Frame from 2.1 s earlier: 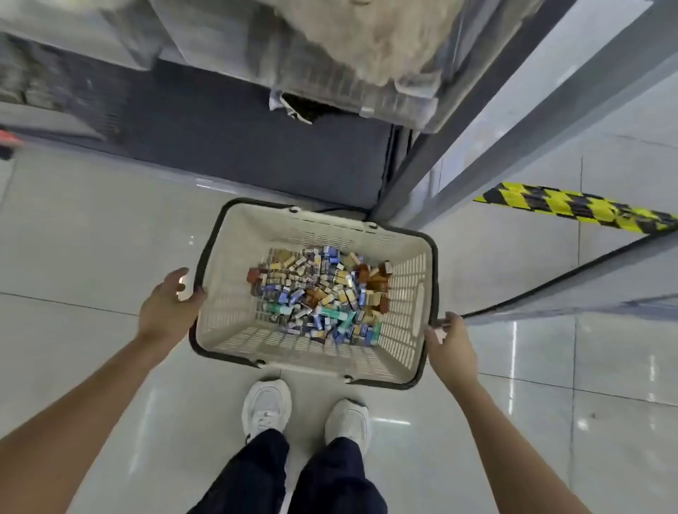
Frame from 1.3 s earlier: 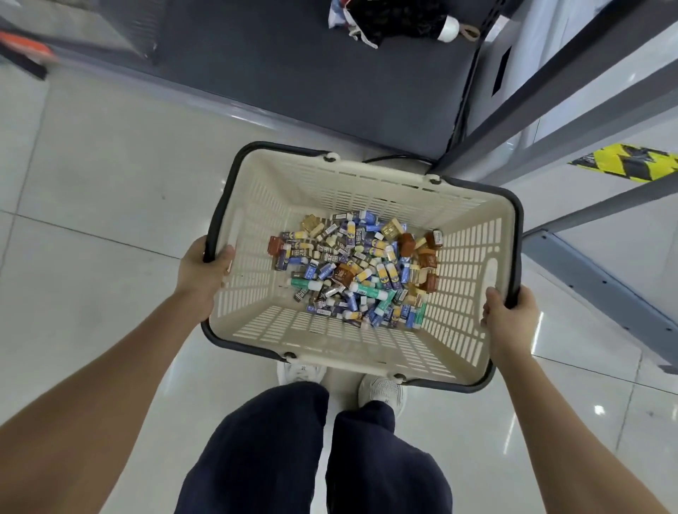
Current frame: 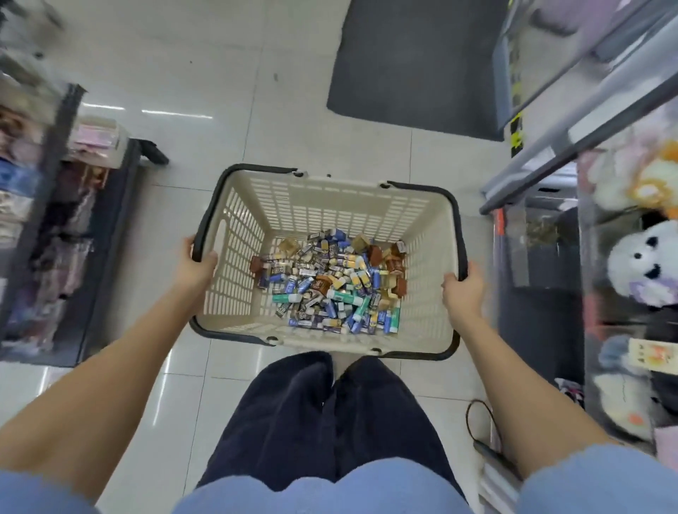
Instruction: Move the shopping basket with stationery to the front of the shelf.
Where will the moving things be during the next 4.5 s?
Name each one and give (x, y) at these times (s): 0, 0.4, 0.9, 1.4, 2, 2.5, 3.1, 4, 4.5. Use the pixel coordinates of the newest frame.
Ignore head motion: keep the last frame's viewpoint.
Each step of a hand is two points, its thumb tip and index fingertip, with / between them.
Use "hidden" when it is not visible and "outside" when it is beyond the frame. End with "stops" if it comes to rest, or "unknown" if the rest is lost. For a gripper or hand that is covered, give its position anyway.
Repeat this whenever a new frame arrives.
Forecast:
beige shopping basket: (331, 265) (328, 134) (275, 2) outside outside outside outside outside outside
left hand: (214, 251)/(202, 238) (224, 131)/(205, 126) (190, 16)/(165, 13) outside outside outside outside outside outside
right hand: (448, 275)/(451, 265) (437, 121)/(439, 111) outside outside outside outside outside outside outside

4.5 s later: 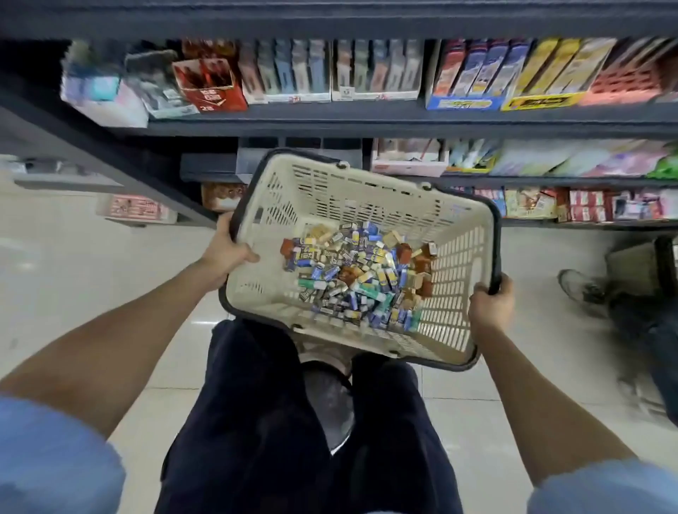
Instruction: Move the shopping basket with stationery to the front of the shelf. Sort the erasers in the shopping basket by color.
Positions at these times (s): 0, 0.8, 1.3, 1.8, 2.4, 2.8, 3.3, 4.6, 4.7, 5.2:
beige shopping basket: (362, 261) (324, 261) (324, 269) (323, 269) (325, 268) (323, 263) (317, 265) stops
pile of assorted erasers: (360, 276) (360, 276) (360, 276) (360, 276) (303, 272) (308, 265) (285, 267) (296, 266) (299, 267) (283, 271)
left hand: (259, 259)/(240, 218) (269, 263)/(255, 249) (269, 262)/(262, 254) (265, 261)/(258, 252) (271, 250)/(267, 228) (266, 246)/(263, 226) stops
right hand: (480, 290)/(484, 279) (393, 265)/(399, 256) (395, 264)/(400, 253) (392, 264)/(397, 252) (339, 267)/(347, 251) (286, 269)/(287, 251) (314, 280)/(316, 270) (297, 280)/(294, 269) (293, 285)/(290, 273) (332, 279)/(329, 277)

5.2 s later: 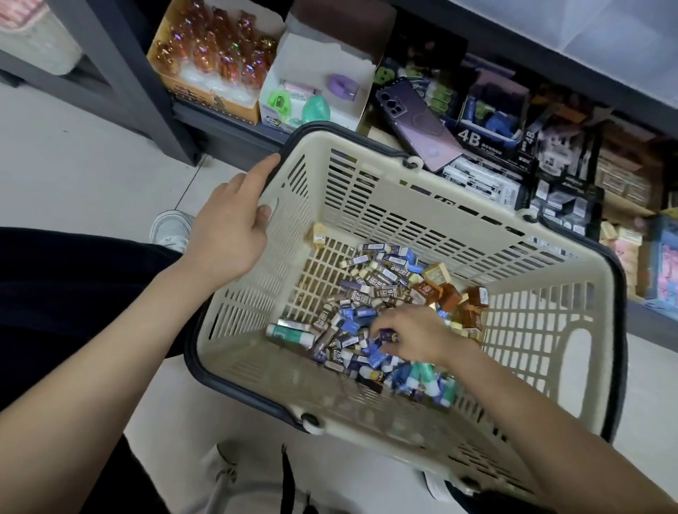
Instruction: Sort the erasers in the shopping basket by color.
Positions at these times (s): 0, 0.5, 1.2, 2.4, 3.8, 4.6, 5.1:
beige shopping basket: (408, 316) (410, 317) (418, 320) (422, 313) stops
pile of assorted erasers: (387, 321) (391, 317) (405, 317) (397, 319) (407, 327) (420, 329) (416, 328)
left hand: (263, 204)/(273, 153) (263, 205)/(272, 153) (265, 205)/(276, 151) (385, 287)/(355, 246) (325, 367)/(321, 329) (409, 365)/(396, 321) (383, 264)/(385, 241)
right hand: (379, 345)/(371, 337) (294, 339)/(287, 311) (320, 349)/(301, 334) (421, 305)/(429, 284) (403, 329)/(409, 296) (423, 314)/(427, 288) (445, 299)/(439, 281)

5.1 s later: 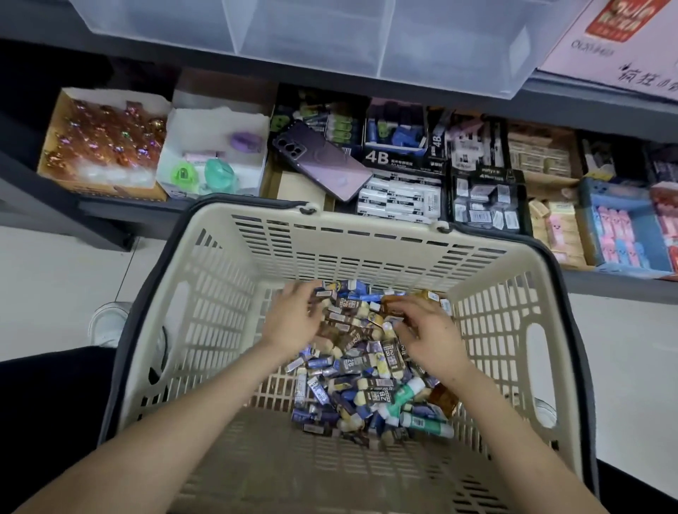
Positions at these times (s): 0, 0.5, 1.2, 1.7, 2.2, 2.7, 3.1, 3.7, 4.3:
brown 2B eraser: hidden hidden hidden hidden (293, 303) (279, 301) stops
blue and yellow eraser: hidden hidden hidden hidden (328, 304) (290, 301) (298, 328) (290, 343) (270, 318)
left hand: (325, 302)/(324, 278) (353, 321)/(325, 284) (340, 312)/(346, 289) (349, 313)/(345, 304) (290, 315)/(286, 297) (266, 312)/(274, 295) (263, 312)/(272, 295) (298, 353)/(294, 336) (282, 322)/(271, 307)
right hand: (396, 322)/(387, 304) (391, 324)/(385, 307) (402, 320)/(401, 299) (396, 330)/(401, 318) (330, 301)/(328, 301) (294, 296)/(290, 306) (305, 327)/(300, 335) (310, 353)/(300, 335) (329, 318)/(318, 313)

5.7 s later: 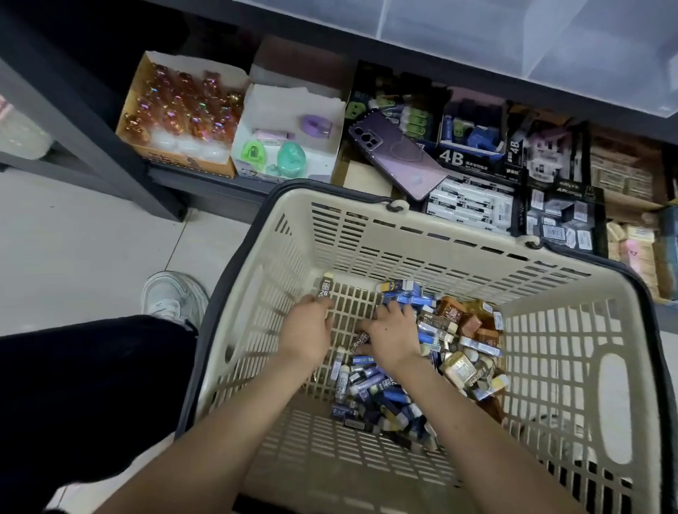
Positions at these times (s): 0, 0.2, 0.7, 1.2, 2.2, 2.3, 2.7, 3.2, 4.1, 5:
brown 2B eraser: hidden hidden hidden hidden (450, 363) (450, 363) (435, 333) (350, 301) hidden (321, 286)
blue and yellow eraser: hidden hidden hidden hidden hidden (362, 392) (373, 369) (249, 296) (323, 306) (305, 332)
blue and yellow eraser: hidden hidden hidden hidden (410, 383) (403, 373) (411, 335) (244, 223) (295, 229) (270, 227)
brown 2B eraser: hidden hidden hidden hidden hidden hidden hidden (261, 239) (318, 252) (298, 259)
brown 2B eraser: hidden hidden hidden hidden (398, 366) (393, 356) (385, 311) (235, 201) (295, 217) (268, 211)
brown 2B eraser: hidden hidden hidden hidden hidden hidden (360, 320) (204, 237) (262, 244) (237, 243)
pair of blue erasers: hidden hidden hidden hidden hidden hidden hidden (190, 248) (245, 252) (223, 253)
left hand: (328, 310)/(335, 294) (340, 323)/(342, 312) (385, 381)/(377, 338) (403, 405)/(410, 350) (391, 387)/(399, 356) (383, 378)/(389, 347) (389, 342)/(384, 300) (259, 257)/(249, 212) (312, 258)/(292, 214) (292, 251)/(272, 214)
right hand: (354, 343)/(360, 322) (358, 341)/(362, 320) (400, 364)/(407, 348) (444, 370)/(452, 359) (442, 364)/(455, 358) (443, 365)/(455, 358) (442, 346)/(441, 332) (345, 319)/(348, 314) (315, 323)/(313, 307) (306, 337)/(311, 335)

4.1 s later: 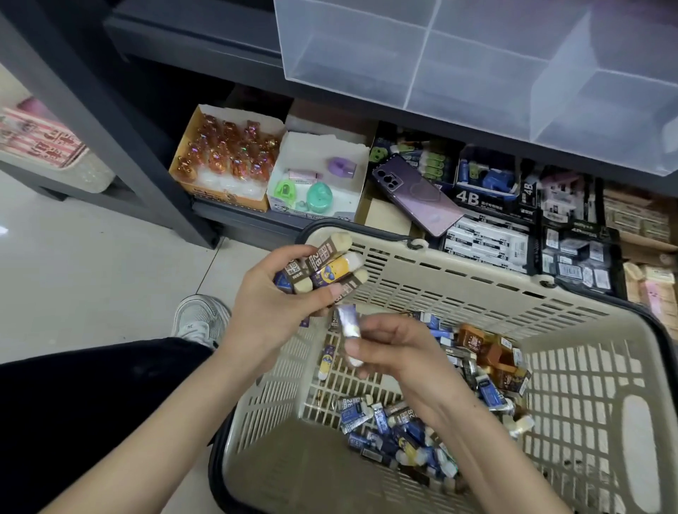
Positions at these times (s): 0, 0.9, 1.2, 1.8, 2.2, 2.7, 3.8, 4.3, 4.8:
blue and yellow eraser: (351, 334) (325, 359) stops
blue and yellow eraser: (338, 268) (316, 265) (323, 268) (377, 297) (354, 354) (339, 362) stops
brown 2B eraser: (349, 285) (330, 290) (336, 296) (367, 339) (368, 370) (369, 335) hidden (351, 318) (351, 318)
brown 2B eraser: (327, 252) (304, 246) (312, 252) (353, 287) (338, 255) (327, 251) (346, 281) (357, 326) (358, 324)
brown 2B eraser: (298, 276) (276, 274) (283, 278) (321, 306) (297, 271) (288, 264) (306, 289) (307, 268) (341, 295)
pair of blue erasers: (283, 282) (264, 282) (270, 285) (277, 280) (282, 276) hidden hidden (320, 275) (313, 309)
left hand: (341, 289)/(325, 250) (323, 282)/(307, 250) (330, 288)/(314, 256) (368, 313)/(358, 300) (344, 273)/(332, 260) (332, 265)/(322, 251) (344, 299)/(337, 285) (329, 279)/(315, 241) (337, 307)/(325, 302)
right hand: (342, 349)/(340, 335) (325, 364)/(331, 362) (345, 321)/(347, 298) (367, 311)/(357, 297) (351, 352)/(356, 359) (367, 325)/(369, 327) (354, 279)/(345, 276) (360, 309)/(364, 323) (357, 289)/(353, 282)

